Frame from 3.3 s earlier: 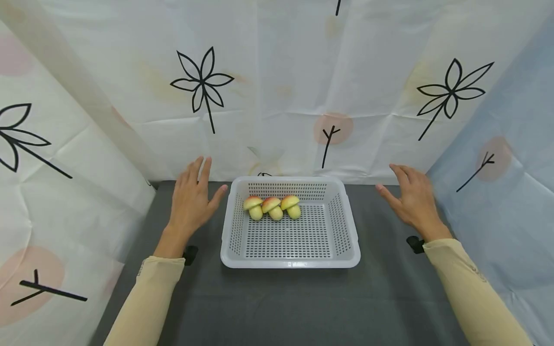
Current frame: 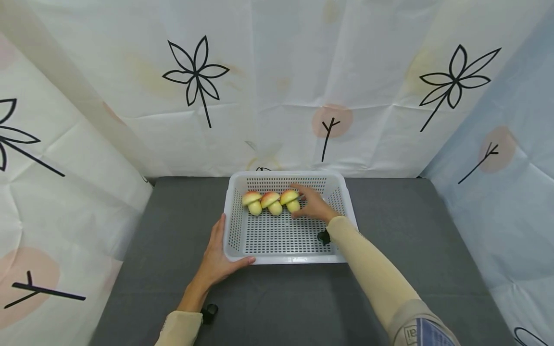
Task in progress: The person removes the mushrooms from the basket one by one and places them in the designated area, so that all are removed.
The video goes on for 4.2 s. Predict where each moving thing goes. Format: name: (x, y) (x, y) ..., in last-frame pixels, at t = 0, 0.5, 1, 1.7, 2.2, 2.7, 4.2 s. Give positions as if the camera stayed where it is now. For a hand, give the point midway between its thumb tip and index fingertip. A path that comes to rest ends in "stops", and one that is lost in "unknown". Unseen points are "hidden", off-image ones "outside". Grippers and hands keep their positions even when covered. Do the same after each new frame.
yellow toy mushroom with reddish cap: (291, 200) (291, 200) (294, 195) (303, 183) (322, 180) (352, 179) (362, 201)
right hand: (289, 201) (289, 202) (292, 196) (302, 186) (320, 184) (351, 182) (364, 203)

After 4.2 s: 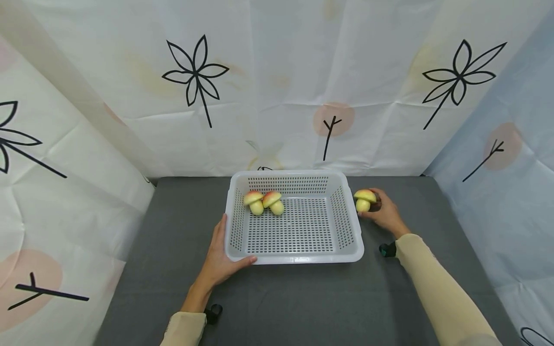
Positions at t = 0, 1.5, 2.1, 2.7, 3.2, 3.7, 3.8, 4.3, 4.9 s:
right hand: (366, 202) (365, 202) (366, 202) (369, 197) (366, 186) (355, 173) (350, 172) (320, 177) (291, 189)

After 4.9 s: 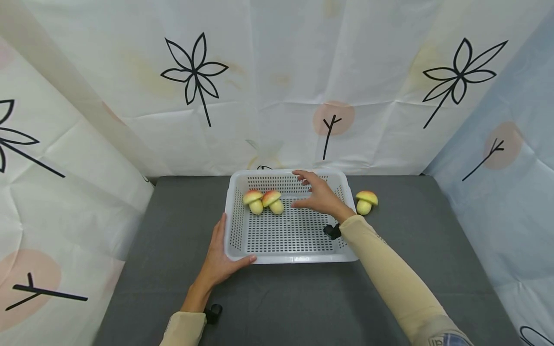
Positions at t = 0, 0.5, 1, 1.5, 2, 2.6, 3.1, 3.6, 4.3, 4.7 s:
yellow toy mushroom with reddish cap: (274, 202) (274, 202) (274, 202) (273, 202) (272, 204) (274, 200) (278, 196) (288, 189) (307, 187) (329, 183)
right hand: (291, 188) (278, 198) (271, 202) (272, 206) (271, 206) (272, 203) (277, 198) (285, 192) (306, 190) (328, 186)

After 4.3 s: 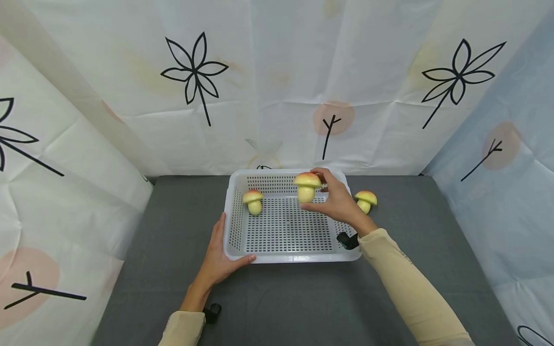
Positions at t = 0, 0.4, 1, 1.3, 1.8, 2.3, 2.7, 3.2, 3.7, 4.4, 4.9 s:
yellow toy mushroom with reddish cap: (306, 186) (329, 183) (353, 179) (361, 180) (375, 185) (387, 192) (392, 199) (390, 203) stops
right hand: (305, 189) (327, 186) (353, 181) (360, 182) (376, 187) (387, 193) (393, 201) (392, 205) stops

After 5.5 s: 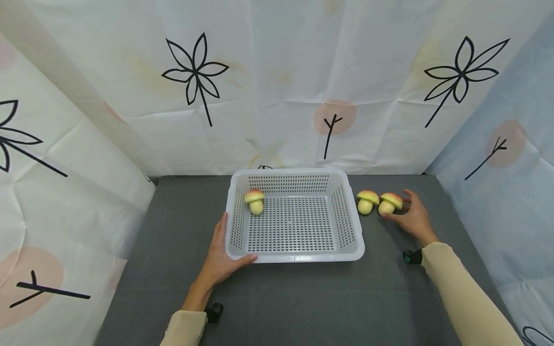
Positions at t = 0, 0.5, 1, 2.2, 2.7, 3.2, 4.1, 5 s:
right hand: (396, 201) (398, 195) (390, 188) (338, 181) (315, 181) (290, 185) (261, 196) (251, 202)

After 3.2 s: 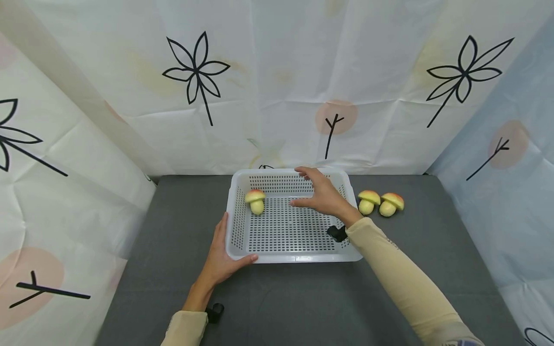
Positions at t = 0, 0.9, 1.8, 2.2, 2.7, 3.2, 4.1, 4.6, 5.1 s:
yellow toy mushroom with reddish cap: (255, 202) (255, 202) (255, 202) (255, 204) (255, 207) (257, 202) (268, 189) (294, 185) (318, 182)
right hand: (291, 185) (262, 196) (252, 202) (252, 207) (252, 209) (254, 205) (265, 192) (290, 188) (315, 184)

